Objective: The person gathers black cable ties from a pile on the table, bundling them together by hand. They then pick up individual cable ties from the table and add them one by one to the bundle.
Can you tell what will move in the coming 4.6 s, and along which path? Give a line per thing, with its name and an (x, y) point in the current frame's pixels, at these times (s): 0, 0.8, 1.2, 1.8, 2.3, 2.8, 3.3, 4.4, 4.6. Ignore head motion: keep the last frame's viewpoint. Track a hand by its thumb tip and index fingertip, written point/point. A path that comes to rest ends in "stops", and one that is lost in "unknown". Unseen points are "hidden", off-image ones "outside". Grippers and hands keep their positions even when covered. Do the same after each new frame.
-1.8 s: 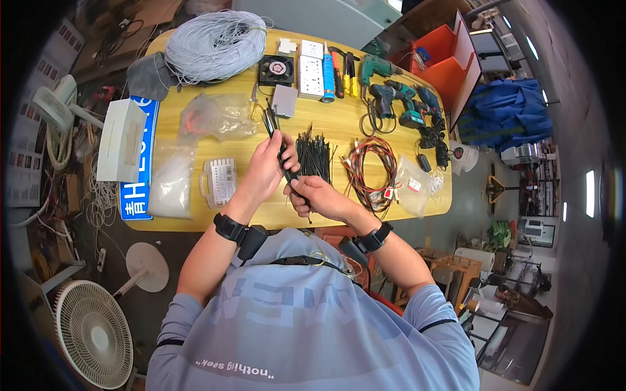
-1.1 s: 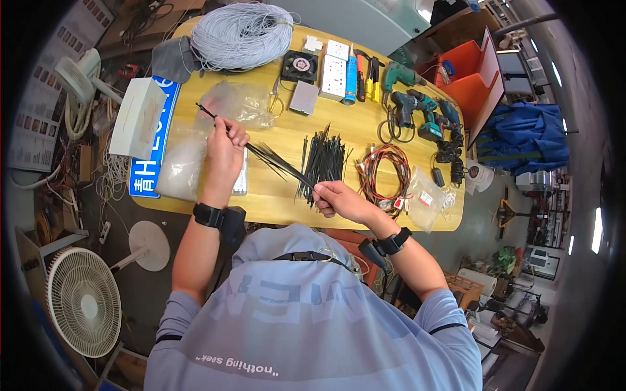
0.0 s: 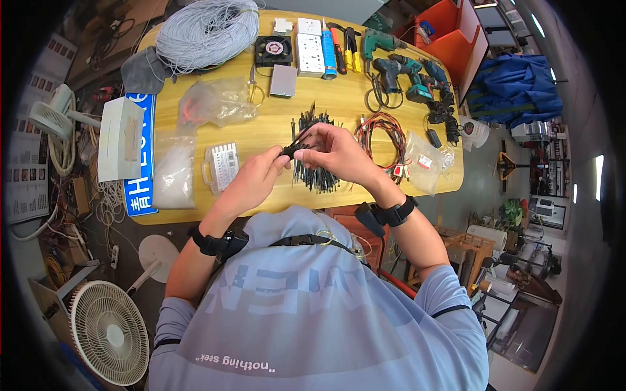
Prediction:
bundle of black cable ties: (291, 151) (264, 164) (254, 189) (241, 200) (248, 190) (245, 207) (258, 202) (256, 163) (261, 161)
left hand: (285, 157)/(285, 163) (261, 169)/(264, 185) (252, 188)/(255, 204) (249, 205)/(245, 203) (255, 200)/(253, 191) (248, 207)/(250, 201) (254, 210)/(251, 210) (261, 175)/(259, 181) (267, 173)/(260, 177)
right hand: (300, 153)/(300, 144) (267, 180)/(255, 155) (260, 201)/(247, 180) (235, 225)/(222, 191) (232, 217)/(230, 175) (241, 218)/(240, 207) (266, 203)/(267, 196) (324, 163)/(335, 161) (322, 164)/(332, 161)

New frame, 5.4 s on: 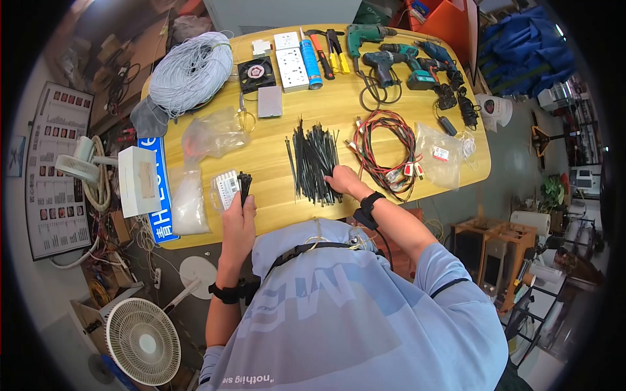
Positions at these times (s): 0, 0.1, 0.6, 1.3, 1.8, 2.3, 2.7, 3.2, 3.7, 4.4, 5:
bundle of black cable ties: (245, 189) (244, 187) (249, 177) (276, 171) (262, 174) (296, 165) (209, 168) (232, 159) (236, 160) (279, 166) (262, 167)
small bunch of black cable ties: (319, 162) (320, 161) (326, 154) (341, 147) (351, 168) (330, 171) (310, 135) (292, 140) (283, 152) (288, 185) (292, 162)
left hand: (251, 197)/(250, 204) (250, 196)/(251, 203) (254, 187)/(253, 192) (276, 180)/(269, 184) (261, 184)/(258, 188) (293, 167)/(296, 156) (198, 146)/(215, 155) (228, 129)/(244, 128) (243, 126)/(256, 119) (270, 166)/(277, 162) (270, 172)/(268, 166)
right hand: (325, 179)/(336, 178) (327, 178)/(337, 178) (338, 169)/(343, 176) (351, 161)/(351, 171) (370, 182)/(370, 192) (354, 183)/(357, 197) (339, 161)/(342, 176) (323, 165)/(328, 183) (319, 176)/(320, 188) (307, 185)/(310, 195) (300, 171)/(296, 154)

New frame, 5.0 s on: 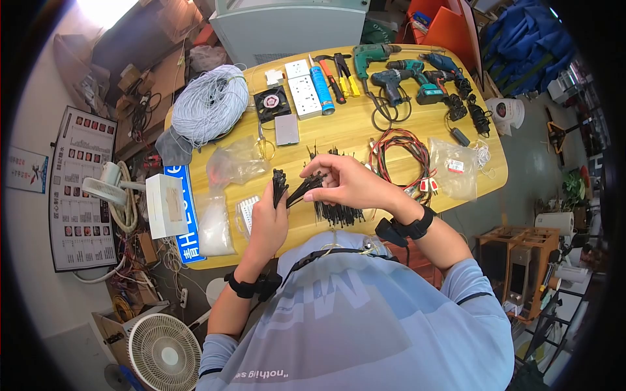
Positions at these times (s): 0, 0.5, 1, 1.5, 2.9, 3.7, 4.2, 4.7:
bundle of black cable ties: (278, 193) (280, 187) (279, 196) (278, 194) (299, 198) hidden hidden (283, 213)
left hand: (285, 197)/(284, 192) (286, 182)/(289, 194) (291, 190)/(295, 194) (292, 188)/(293, 193) (304, 205)/(305, 201) (315, 209)/(309, 197) (315, 208)/(304, 188) (301, 212)/(291, 219)
right hand: (309, 195)/(306, 181) (300, 194)/(293, 158) (301, 188)/(308, 192) (303, 184)/(296, 176) (306, 206)/(293, 151) (285, 250)/(258, 193) (280, 259)/(254, 196) (295, 233)/(282, 199)

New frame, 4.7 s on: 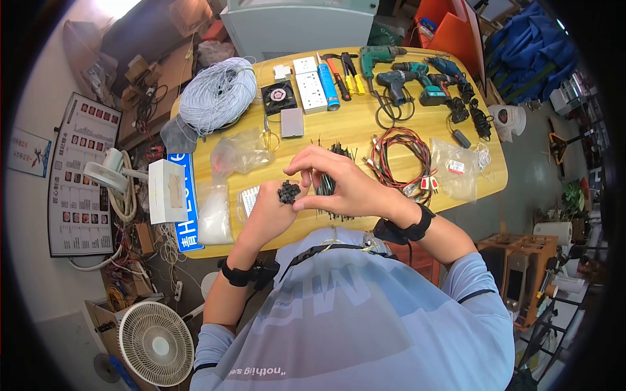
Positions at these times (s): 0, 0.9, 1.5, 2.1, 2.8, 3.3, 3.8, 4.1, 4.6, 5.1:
bundle of black cable ties: (288, 194) (291, 191) (285, 182) (287, 179) (286, 179) (287, 177) (298, 181) (303, 183) (296, 185) (268, 216)
left hand: (305, 193)/(295, 200) (315, 203)/(305, 195) (306, 191)/(297, 193) (305, 183)/(303, 183) (300, 181)/(297, 185) (303, 178)/(295, 186) (310, 185)/(307, 187) (309, 191)/(309, 186) (302, 192)/(294, 193) (281, 222)/(282, 228)
right hand: (299, 209)/(288, 174) (298, 210)/(285, 176) (291, 198)/(302, 187) (297, 186)/(301, 183) (299, 181)/(303, 170) (301, 177)/(301, 169) (291, 201)/(289, 175) (298, 188)/(299, 179) (295, 175)/(297, 170) (261, 217)/(262, 208)

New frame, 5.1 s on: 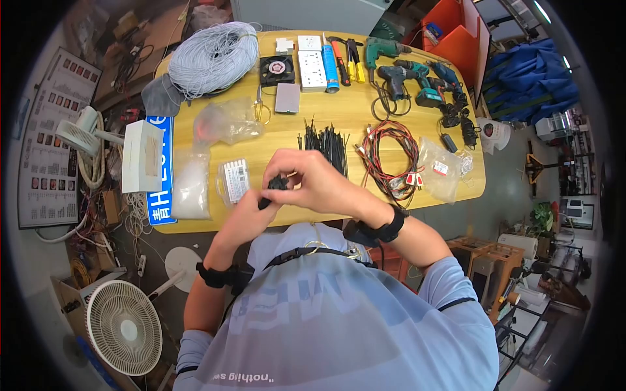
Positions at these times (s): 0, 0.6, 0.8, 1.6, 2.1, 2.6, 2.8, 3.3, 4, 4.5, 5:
bundle of black cable ties: (271, 194) (253, 216) (238, 207) (245, 183) (223, 197) (212, 202) (204, 202) (244, 210) (238, 190) (244, 198) (234, 205)
small bunch of black cable ties: hidden hidden hidden hidden (345, 169) (365, 168) (377, 159) (345, 165) (270, 182) (271, 193) (256, 205)
left hand: (280, 201)/(278, 207) (257, 217)/(253, 221) (243, 210)/(243, 215) (254, 180)/(253, 190) (232, 196)/(231, 209) (220, 201)/(218, 215) (209, 205)/(210, 211) (259, 201)/(260, 186) (236, 200)/(239, 193) (241, 208)/(244, 203) (232, 217)/(232, 209)
right hand: (269, 195)/(271, 184) (271, 212)/(271, 192) (320, 177)/(326, 174) (336, 177)/(343, 178) (351, 178)/(349, 186) (369, 183)/(364, 189) (378, 170)/(372, 177) (264, 214)/(270, 217) (262, 212)/(265, 152) (246, 233)/(246, 154) (234, 246)/(239, 158)

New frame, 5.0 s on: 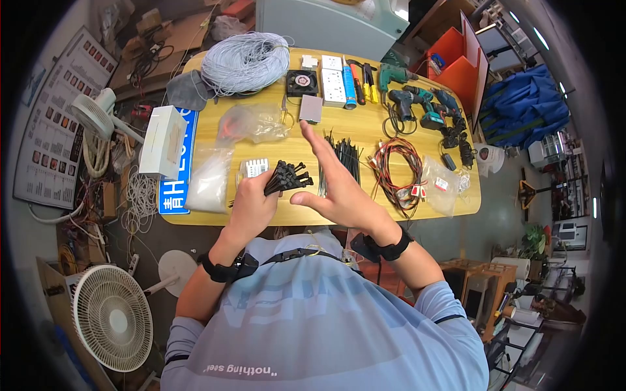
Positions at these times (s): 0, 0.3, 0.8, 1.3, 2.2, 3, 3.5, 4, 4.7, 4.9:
bundle of black cable ties: (281, 179) (289, 170) (290, 171) (291, 172) (283, 169) (289, 172) (279, 164) (282, 159) (270, 161) (274, 160)
small bunch of black cable ties: (301, 181) (306, 175) (315, 165) (318, 157) (310, 161) (315, 162) (309, 164) (308, 160) (300, 157) (302, 157)
left hand: (277, 189)/(277, 183) (293, 184)/(294, 175) (296, 170)/(295, 176) (300, 173)/(297, 176) (288, 176)/(289, 177) (298, 175)/(297, 185) (295, 163)/(297, 175) (299, 163)/(292, 182) (291, 155)/(297, 175) (291, 158)/(296, 173)
right hand: (289, 206)/(308, 127) (290, 197)/(309, 129) (307, 172)/(310, 169) (311, 161)/(311, 149) (312, 162)/(313, 151) (313, 165)/(313, 153) (314, 160)/(312, 153) (308, 158)/(304, 149) (318, 158)/(318, 143) (321, 157)/(322, 140)

